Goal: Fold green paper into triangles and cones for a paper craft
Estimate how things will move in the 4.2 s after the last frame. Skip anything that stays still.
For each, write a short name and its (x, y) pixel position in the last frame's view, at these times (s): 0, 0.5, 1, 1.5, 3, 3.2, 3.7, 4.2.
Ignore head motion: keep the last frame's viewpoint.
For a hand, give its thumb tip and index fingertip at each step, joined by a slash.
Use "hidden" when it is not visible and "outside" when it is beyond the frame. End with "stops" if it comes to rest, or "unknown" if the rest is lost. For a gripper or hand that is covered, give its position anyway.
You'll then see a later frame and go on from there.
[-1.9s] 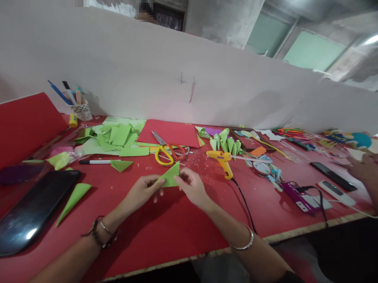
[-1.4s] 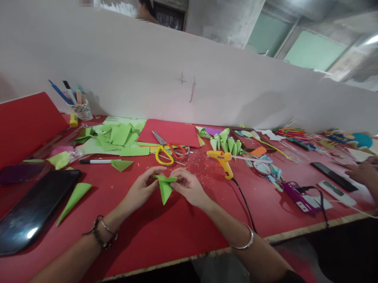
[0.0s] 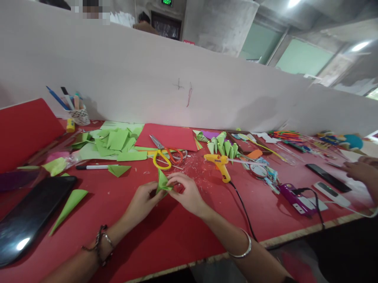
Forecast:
green paper sheet folded into a triangle: (162, 183) (159, 183) (159, 185) (165, 191) (166, 182) (167, 182) (166, 184) (163, 182)
left hand: (166, 190)/(163, 198) (167, 189)/(170, 191) (165, 191)/(168, 190) (167, 196)/(169, 202) (164, 187)/(163, 185) (164, 185)/(161, 179) (167, 187)/(164, 187) (166, 185)/(162, 192)
right hand: (168, 189)/(167, 187) (169, 190)/(161, 185) (169, 189)/(161, 182) (168, 187)/(162, 175) (168, 189)/(165, 184) (166, 190)/(164, 184) (164, 192)/(163, 189) (164, 190)/(169, 176)

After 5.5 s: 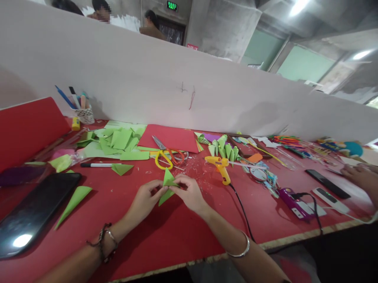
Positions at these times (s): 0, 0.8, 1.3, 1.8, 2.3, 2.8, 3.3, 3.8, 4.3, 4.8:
green paper sheet folded into a triangle: (167, 186) (165, 186) (165, 185) (165, 187) (165, 187) (165, 183) (171, 175) (171, 177) (170, 176) (164, 179)
small green paper triangle: (122, 169) (122, 169) (122, 169) (122, 169) (122, 169) (122, 169) (125, 169) (152, 181) (161, 200) (161, 200)
left hand: (168, 187)/(166, 195) (165, 183)/(163, 192) (164, 183)/(160, 193) (166, 187)/(159, 193) (169, 188)/(168, 197) (165, 190)/(161, 194) (129, 172)/(125, 166) (153, 174)/(156, 169) (155, 170)/(159, 169) (163, 176)/(160, 185)
right hand: (169, 187)/(171, 190) (172, 183)/(172, 197) (170, 185)/(172, 200) (169, 187)/(174, 201) (169, 187)/(174, 201) (168, 186)/(176, 197) (177, 177)/(179, 190) (179, 175)/(179, 188) (180, 176)/(180, 176) (173, 186)/(172, 181)

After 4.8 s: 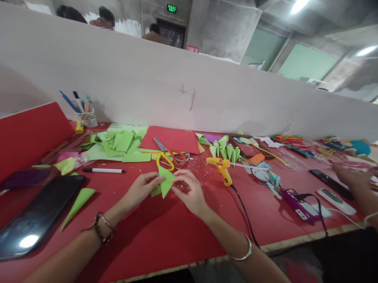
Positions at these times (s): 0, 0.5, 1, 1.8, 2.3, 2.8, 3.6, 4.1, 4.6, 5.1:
green paper sheet folded into a triangle: (165, 180) (165, 186) (169, 190) (166, 186) (167, 182) (165, 183) (170, 185) (175, 194) (167, 187) (161, 181)
left hand: (164, 178)/(162, 186) (164, 179)/(161, 191) (167, 185)/(161, 196) (167, 191)/(167, 200) (171, 188)/(169, 196) (171, 190)/(167, 195) (171, 190)/(169, 199) (174, 197)/(167, 205) (169, 186)/(163, 198) (168, 179)/(168, 178)
right hand: (174, 187)/(173, 183) (172, 190)/(170, 186) (174, 186)/(174, 183) (174, 185)/(175, 189) (174, 184)/(174, 181) (171, 186)/(173, 192) (171, 187)/(176, 194) (175, 183)/(180, 193) (169, 190)/(175, 202) (169, 184)/(172, 201)

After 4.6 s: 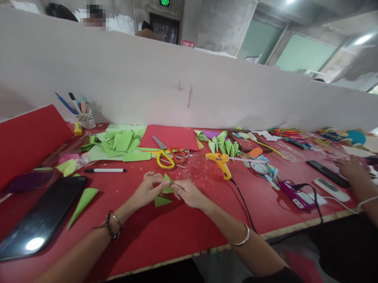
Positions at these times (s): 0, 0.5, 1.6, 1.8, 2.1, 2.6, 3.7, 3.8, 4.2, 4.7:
green paper sheet folded into a triangle: (168, 184) (162, 178) (172, 180) (182, 181) (174, 193) (170, 193) (169, 184) (166, 181) (166, 178) (175, 176)
small green paper triangle: (162, 201) (162, 201) (162, 201) (162, 201) (162, 201) (156, 192) (162, 200) stops
left hand: (170, 182)/(165, 194) (169, 176)/(169, 175) (154, 177)/(162, 171) (163, 218)/(171, 201) (162, 214)/(169, 198) (158, 205)/(169, 202) (167, 189)/(167, 171) (170, 181)/(170, 173) (164, 168)/(168, 175) (168, 178)/(164, 189)
right hand: (170, 186)/(177, 197) (169, 180)/(173, 197) (183, 181)/(186, 195) (190, 186)/(192, 197) (184, 194)/(185, 199) (179, 196)/(181, 200) (176, 189)/(175, 190) (176, 186)/(173, 187) (171, 177)/(175, 186) (174, 172)/(179, 177)

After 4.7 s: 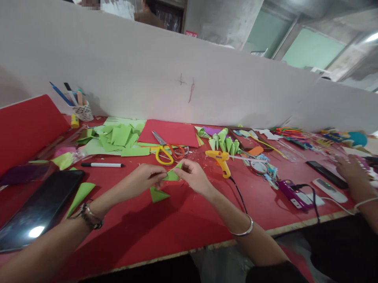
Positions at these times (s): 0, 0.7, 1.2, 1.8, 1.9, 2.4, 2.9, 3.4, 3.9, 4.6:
green paper sheet folded into a triangle: (174, 173) (176, 190) (179, 193) (181, 181) (177, 176) (175, 189) stops
thin wooden stick: (180, 163) (180, 163) (180, 163) (178, 162) (178, 162) (177, 161) (180, 164) (192, 167) (198, 167) (181, 194)
left hand: (166, 175)/(162, 186) (172, 180)/(158, 190) (171, 187)/(156, 201) (175, 180)/(169, 186) (169, 175)/(166, 181) (173, 203)/(169, 188) (165, 199)/(176, 179) (161, 205)/(173, 181) (142, 208)/(157, 186) (154, 192)/(160, 183)
right hand: (173, 169)/(177, 174) (172, 182)/(174, 190) (187, 185)/(189, 192) (181, 164)/(177, 164) (181, 163)/(178, 163) (185, 162)/(182, 163) (187, 169)/(187, 165) (213, 172)/(207, 171) (211, 165)/(205, 165) (204, 189)/(203, 190)

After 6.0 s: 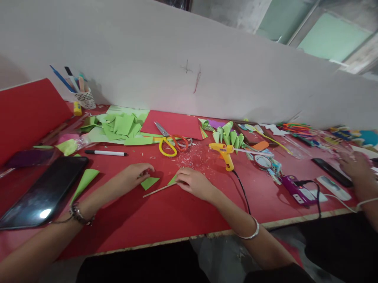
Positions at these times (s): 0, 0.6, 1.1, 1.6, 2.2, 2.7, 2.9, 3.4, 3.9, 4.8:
green paper sheet folded into a triangle: (174, 179) (174, 179) (174, 179) (174, 179) (177, 178) (178, 177) (177, 178) (177, 178) (178, 178) (179, 170)
small green paper triangle: (149, 182) (159, 175) (159, 174) (165, 168) (163, 163) stops
thin wooden stick: (162, 189) (165, 185) (162, 188) (162, 188) (173, 184) (174, 182) (174, 182) (175, 182) (177, 181) (177, 179)
left hand: (150, 172)/(153, 173) (165, 178)/(166, 176) (159, 170)/(163, 167) (163, 175)/(162, 169) (173, 187)/(175, 183) (173, 183)/(173, 182) (174, 183)/(173, 182) stops

